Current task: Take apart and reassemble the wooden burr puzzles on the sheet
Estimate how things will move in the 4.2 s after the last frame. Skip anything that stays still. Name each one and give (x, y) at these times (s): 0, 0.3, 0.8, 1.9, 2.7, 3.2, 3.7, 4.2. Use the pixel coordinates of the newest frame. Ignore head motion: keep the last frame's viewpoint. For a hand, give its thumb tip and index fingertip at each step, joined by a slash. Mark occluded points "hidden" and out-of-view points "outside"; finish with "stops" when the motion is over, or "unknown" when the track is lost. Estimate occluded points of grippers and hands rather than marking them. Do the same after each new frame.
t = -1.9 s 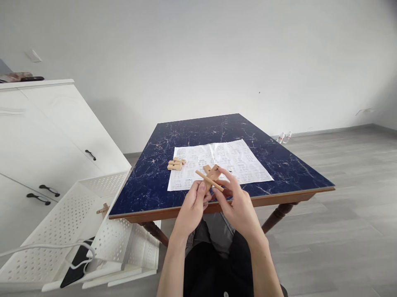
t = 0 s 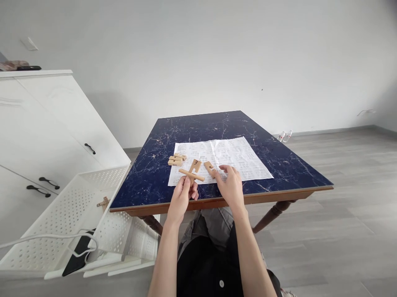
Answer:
flat notched wooden slat: (211, 169) (210, 169) (211, 170) hidden hidden hidden hidden (218, 174)
left hand: (193, 176)/(193, 185) (194, 177)/(196, 186) (198, 180)/(202, 184) (201, 176)/(202, 174) (204, 178)/(204, 177) (204, 179)/(204, 179) (204, 179)/(206, 177) (209, 187)/(212, 179)
right hand: (217, 171)/(219, 169) (213, 174)/(216, 171) (216, 172)/(217, 174) (222, 168)/(218, 169) (219, 173)/(220, 170) (218, 174)/(220, 171) (214, 178)/(221, 182) (205, 179)/(211, 184)

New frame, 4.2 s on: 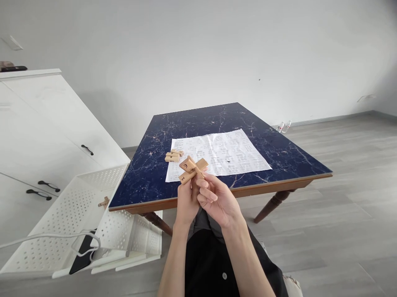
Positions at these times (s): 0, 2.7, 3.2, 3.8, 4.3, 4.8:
flat-slat wooden burr puzzle: (193, 169) (178, 173) (178, 176) (188, 172) (234, 137) (242, 134)
flat notched wooden slat: (196, 167) (181, 183) (182, 186) hidden hidden hidden
right hand: (200, 174)/(206, 178) (186, 181)/(177, 193) (182, 184)/(184, 201) (186, 184)/(184, 202) (228, 142)/(229, 149) (238, 140)/(240, 138)

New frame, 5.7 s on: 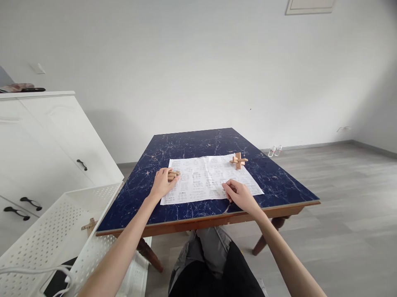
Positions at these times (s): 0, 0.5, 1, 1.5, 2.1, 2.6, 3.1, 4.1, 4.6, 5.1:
pale square-bar wooden burr puzzle: (172, 175) (179, 175) (195, 190) (190, 189) stops
pale wooden bar with narrow neck: hidden hidden hidden (184, 191) (172, 198) (179, 203) (181, 194) (174, 186) (169, 188) (185, 187)
pale notched wooden bar: hidden hidden hidden (199, 190) (200, 188) (202, 187) (203, 184) (205, 186) (213, 181) (222, 177)
left hand: (178, 178)/(173, 170) (184, 177)/(180, 171) (201, 195)/(200, 184) (192, 196)/(186, 182) (167, 185)/(178, 199) (174, 187)/(194, 195) (188, 196)/(193, 192) (175, 188)/(176, 187) (172, 189)/(176, 189) (183, 188)/(187, 188)
right hand: (222, 184)/(228, 193) (223, 184)/(228, 193) (221, 185)/(226, 194) (203, 195)/(203, 190) (206, 192)/(206, 192) (208, 192)/(207, 191) (208, 190)/(209, 191) (205, 193)/(206, 188) (195, 191)/(193, 192) (223, 183)/(222, 183)

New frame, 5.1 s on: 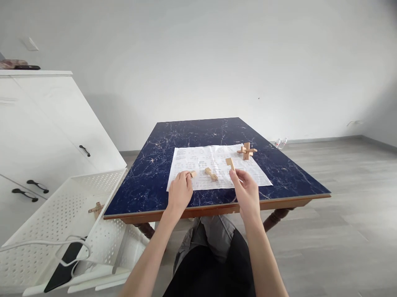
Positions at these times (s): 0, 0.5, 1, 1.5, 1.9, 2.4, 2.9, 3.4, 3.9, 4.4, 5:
pale square-bar wooden burr puzzle: (211, 174) (214, 175) (215, 164) (230, 178) (229, 178) (216, 191) (201, 181) (208, 186) (205, 185) (205, 182) (205, 186)
pale wooden bar with narrow neck: (192, 174) (194, 175) (197, 176) (201, 178) stops
pale notched wooden bar: (231, 165) (233, 170) (234, 170) (231, 173) (227, 173) (227, 178) (218, 179) (209, 188) (201, 189) hidden hidden
left hand: (189, 176)/(192, 176) (201, 177)/(213, 173) (215, 166)/(215, 167) (226, 171)/(230, 188) (214, 174)/(216, 164) (214, 191)/(208, 199) (199, 185)/(205, 185) (206, 188)/(205, 179) (205, 190)/(206, 183) (205, 188)/(207, 180) (209, 195)/(210, 188)
right hand: (232, 171)/(230, 171) (237, 175)/(233, 178) (237, 176)/(231, 179) (235, 178)/(221, 176) (231, 179)/(221, 183) (226, 180)/(223, 190) (225, 183)/(220, 180) (214, 192)/(210, 185) (210, 189)/(208, 186) (209, 187)/(210, 185) (213, 184)/(211, 186)

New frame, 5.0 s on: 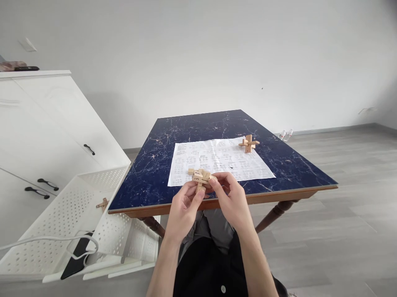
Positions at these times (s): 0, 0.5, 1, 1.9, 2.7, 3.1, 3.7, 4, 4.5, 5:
pale square-bar wooden burr puzzle: (202, 179) (201, 185) (201, 187) (201, 190) (201, 192) (201, 192) (179, 188) (179, 182) (197, 183) (208, 188)
pale wooden bar with narrow neck: (192, 172) (192, 172) (192, 172) (192, 172) (192, 172) (192, 172) (196, 173) (200, 171) (216, 189) (231, 190)
left hand: (206, 188)/(209, 181) (204, 186)/(206, 185) (203, 187)/(206, 187) (202, 181)/(205, 191) (202, 183)/(204, 195) (200, 184)/(203, 195) (179, 181)/(184, 188) (187, 184)/(185, 182) (210, 192)/(196, 177) (210, 191)/(205, 177)
right hand: (211, 177)/(209, 179) (210, 180)/(208, 185) (209, 182)/(208, 188) (206, 179)/(208, 189) (206, 182)/(208, 187) (206, 181)/(206, 187) (200, 176)/(199, 171) (202, 173)/(202, 177) (215, 188)/(216, 195) (219, 190)/(221, 188)

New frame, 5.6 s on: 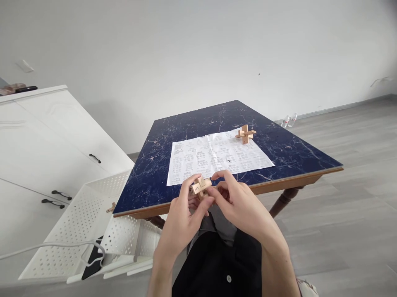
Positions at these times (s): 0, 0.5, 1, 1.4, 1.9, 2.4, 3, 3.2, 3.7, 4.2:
pale square-bar wooden burr puzzle: (201, 186) (204, 194) (203, 194) (203, 191) (200, 188) (199, 187) (202, 181) (207, 178) (254, 145) (256, 146)
left hand: (212, 198)/(204, 177) (211, 209)/(207, 183) (210, 205)/(206, 182) (213, 201)/(210, 175) (213, 207)/(206, 177) (211, 205)/(206, 172) (214, 194)/(207, 170) (208, 189)/(196, 160) (175, 180)/(171, 170) (175, 180)/(172, 170)
right hand: (210, 187)/(210, 184) (210, 192)/(212, 189) (209, 196)/(206, 191) (209, 189)/(208, 184) (209, 184)/(208, 186) (207, 179)/(221, 195) (211, 175)/(212, 186) (215, 171)/(216, 179) (258, 145)/(263, 146) (236, 163)/(237, 165)

